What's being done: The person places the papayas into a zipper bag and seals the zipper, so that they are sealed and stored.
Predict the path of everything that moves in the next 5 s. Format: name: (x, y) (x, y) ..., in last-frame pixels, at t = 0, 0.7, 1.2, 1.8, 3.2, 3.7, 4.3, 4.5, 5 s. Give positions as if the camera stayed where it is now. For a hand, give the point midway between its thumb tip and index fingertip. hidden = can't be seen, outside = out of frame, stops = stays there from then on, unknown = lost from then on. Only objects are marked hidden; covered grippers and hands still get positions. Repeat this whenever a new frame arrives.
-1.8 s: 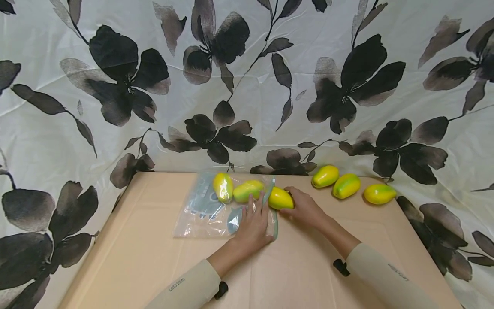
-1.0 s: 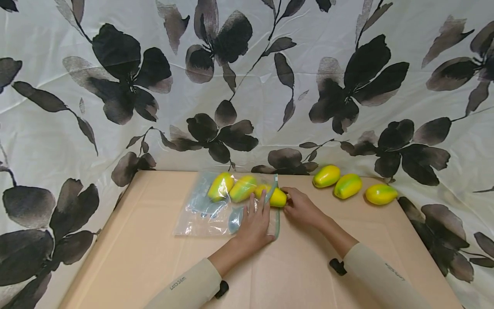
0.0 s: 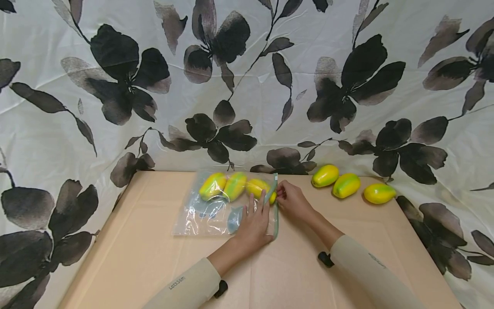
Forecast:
yellow-green papaya: (379, 193) (379, 193) (379, 193) (379, 193) (377, 197) (381, 198) (354, 201) (343, 201) (307, 204)
right hand: (275, 196) (276, 196) (299, 195) (344, 188) (381, 197) (383, 198) (354, 201) (343, 201) (310, 204)

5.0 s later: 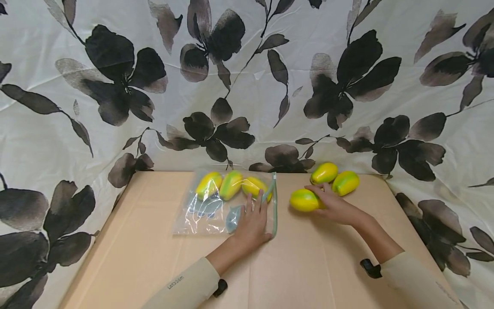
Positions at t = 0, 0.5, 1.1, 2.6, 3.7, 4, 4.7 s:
yellow-green papaya: (305, 201) (283, 208) (277, 210) (260, 208) stops
right hand: (309, 200) (285, 208) (279, 210) (270, 210) (307, 192) (337, 178) (347, 173)

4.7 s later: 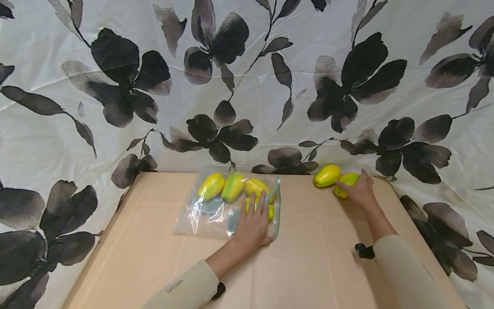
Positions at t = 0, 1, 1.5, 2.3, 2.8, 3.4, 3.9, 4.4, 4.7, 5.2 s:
yellow-green papaya: (259, 209) (259, 209) (259, 209) (259, 209) (259, 209) (251, 207) (242, 208) (237, 210) (233, 213) (227, 215)
yellow-green papaya: (347, 185) (351, 188) (350, 189) (320, 199) (299, 208) (287, 210) (276, 216) (271, 215) (265, 217) (257, 216)
right hand: (351, 175) (352, 181) (351, 186) (321, 200) (300, 209) (290, 210) (282, 217) (282, 213) (277, 217) (272, 218)

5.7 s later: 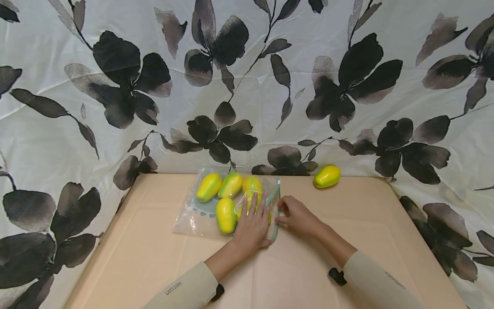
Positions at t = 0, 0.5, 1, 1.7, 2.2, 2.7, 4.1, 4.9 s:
yellow-green papaya: (226, 215) (226, 215) (226, 215) (226, 215) (226, 215) (226, 215) (226, 215) (216, 215)
yellow-green papaya: (253, 215) (253, 215) (253, 215) (253, 215) (253, 215) (253, 215) (253, 215) (242, 215)
yellow-green papaya: (326, 177) (326, 177) (325, 177) (326, 178) (328, 183) (331, 186) (295, 216) (281, 218)
right hand: (275, 214) (297, 192) (322, 174) (330, 176) (334, 183) (332, 187) (297, 217) (280, 219)

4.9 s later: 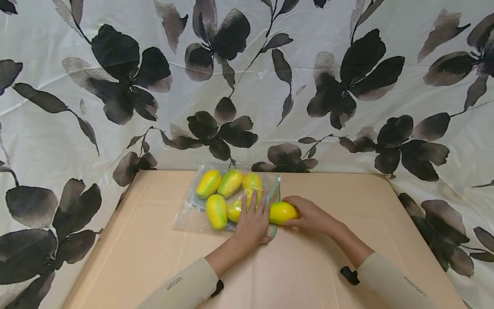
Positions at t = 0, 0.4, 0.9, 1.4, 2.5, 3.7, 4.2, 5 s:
yellow-green papaya: (217, 211) (210, 210) (204, 209) (199, 209) stops
yellow-green papaya: (243, 211) (236, 211) (230, 212) (225, 211) stops
yellow-green papaya: (282, 213) (275, 213) (268, 213) (263, 212) (259, 207) stops
right hand: (281, 214) (282, 211) (277, 212) (273, 212) (278, 197) (279, 182) stops

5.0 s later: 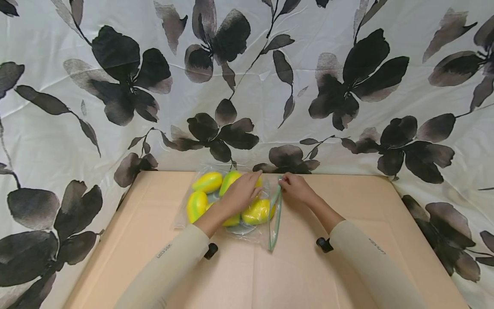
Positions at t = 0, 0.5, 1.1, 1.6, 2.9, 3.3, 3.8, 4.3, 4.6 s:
left hand: (260, 179) (271, 170) (274, 176) (273, 173) (266, 162) (263, 160) (265, 163) (267, 164) (263, 166)
right hand: (279, 184) (277, 181) (276, 181) (276, 187) (277, 220) (278, 237) (280, 240) (280, 206) (274, 195)

